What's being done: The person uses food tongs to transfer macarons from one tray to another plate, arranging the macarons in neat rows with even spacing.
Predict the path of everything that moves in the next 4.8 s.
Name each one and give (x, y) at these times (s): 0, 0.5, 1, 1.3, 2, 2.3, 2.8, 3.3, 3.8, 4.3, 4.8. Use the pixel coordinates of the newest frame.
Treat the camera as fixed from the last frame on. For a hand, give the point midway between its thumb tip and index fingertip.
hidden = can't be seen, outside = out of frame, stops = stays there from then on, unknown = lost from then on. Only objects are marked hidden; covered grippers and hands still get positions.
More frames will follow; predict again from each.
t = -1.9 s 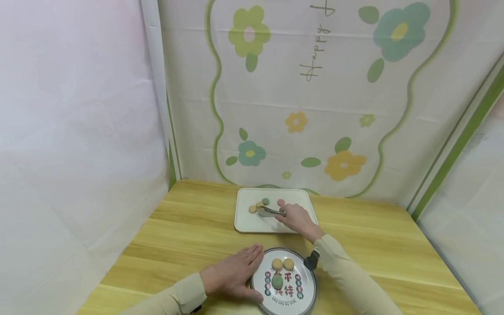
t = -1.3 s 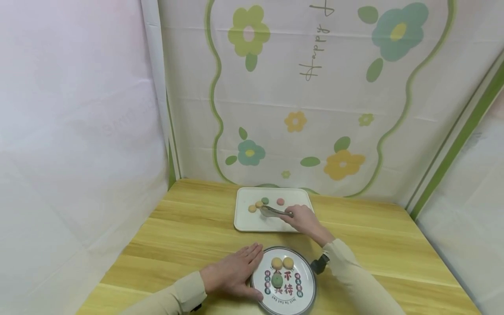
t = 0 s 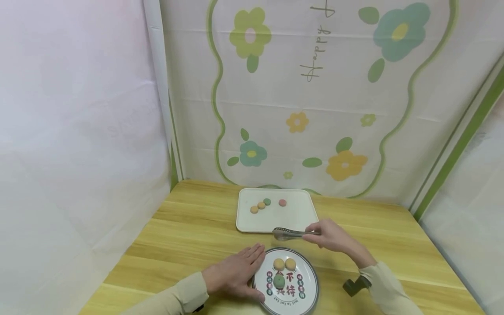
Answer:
metal food tongs: (292, 234) (299, 241) (305, 255) (306, 262) (306, 267) (306, 264) (304, 245) (295, 232) (285, 225) (280, 216) (274, 211)
yellow macaron: hidden (285, 242) (287, 252) (288, 259) (291, 275) (291, 280) stops
right hand: (304, 242) (315, 248) (321, 260) (323, 265) (323, 271) (323, 268) (317, 251) (305, 240) (293, 230) (287, 222) (279, 213)

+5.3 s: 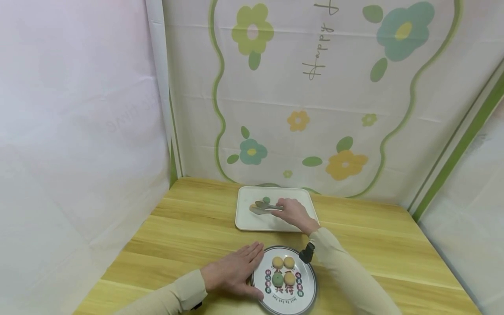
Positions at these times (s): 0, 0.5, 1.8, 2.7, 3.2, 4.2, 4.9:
metal food tongs: (269, 207) (267, 208) (270, 208) (282, 217) (292, 229) (306, 266) (306, 279)
yellow macaron: (253, 207) (253, 207) (258, 207) (267, 215) (276, 226) (291, 267) (291, 285)
right hand: (275, 213) (271, 212) (277, 215) (292, 228) (306, 239) (326, 276) (320, 288)

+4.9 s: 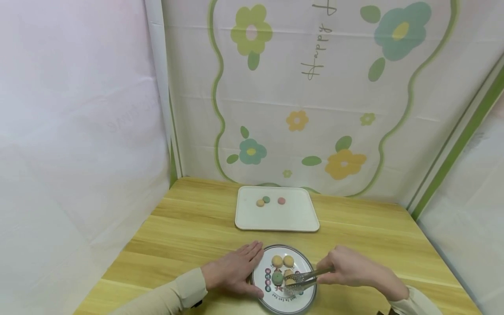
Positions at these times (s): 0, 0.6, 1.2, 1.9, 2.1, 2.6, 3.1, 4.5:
metal food tongs: (306, 277) (307, 279) (303, 260) (295, 231) (292, 225) (287, 215) (282, 201) (274, 198)
right hand: (319, 286) (320, 286) (317, 264) (304, 237) (301, 231) (295, 220) (288, 207) (279, 205)

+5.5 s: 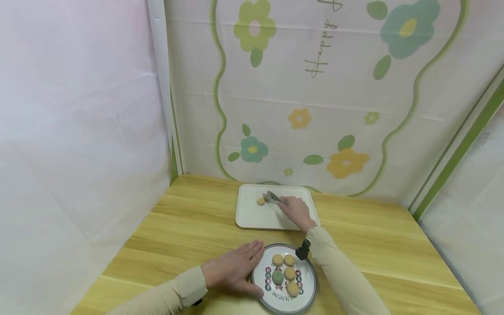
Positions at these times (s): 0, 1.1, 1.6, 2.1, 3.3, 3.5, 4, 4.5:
metal food tongs: (276, 199) (281, 200) (287, 204) (293, 213) (301, 245) (298, 252) (295, 271) (293, 279)
green macaron: (268, 197) (271, 196) (274, 199) (278, 209) (283, 242) (281, 250) (278, 271) (276, 279)
right hand: (280, 202) (288, 209) (297, 216) (303, 226) (312, 255) (312, 263) (309, 278) (309, 287)

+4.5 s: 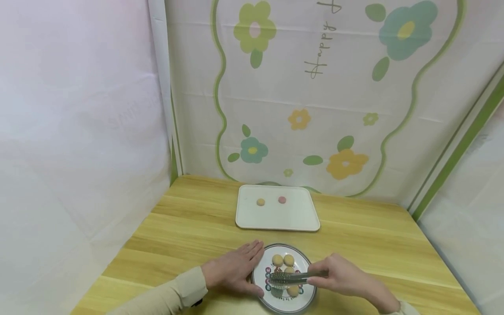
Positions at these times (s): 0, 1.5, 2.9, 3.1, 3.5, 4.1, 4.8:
metal food tongs: (293, 278) (300, 251) (284, 207) (281, 205) (276, 203) (273, 202) (272, 203)
right hand: (309, 287) (312, 258) (291, 216) (288, 213) (283, 210) (278, 208) (278, 210)

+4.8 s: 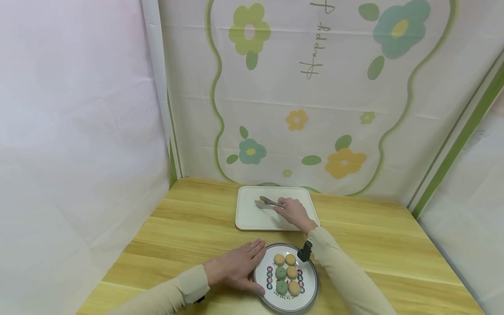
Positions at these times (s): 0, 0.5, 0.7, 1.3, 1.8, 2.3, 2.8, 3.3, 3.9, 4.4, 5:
metal food tongs: (271, 204) (271, 203) (272, 202) (275, 203) (281, 202) (283, 203) (291, 210) (295, 222) (302, 236) (307, 248) (310, 265)
yellow macaron: (261, 202) (262, 201) (262, 201) (263, 201) (270, 198) (271, 199) (276, 207) (279, 219) (285, 233) (290, 248) (294, 267)
right hand: (278, 211) (278, 210) (278, 210) (280, 208) (288, 211) (291, 211) (300, 222) (306, 233) (315, 245) (322, 252) (330, 269)

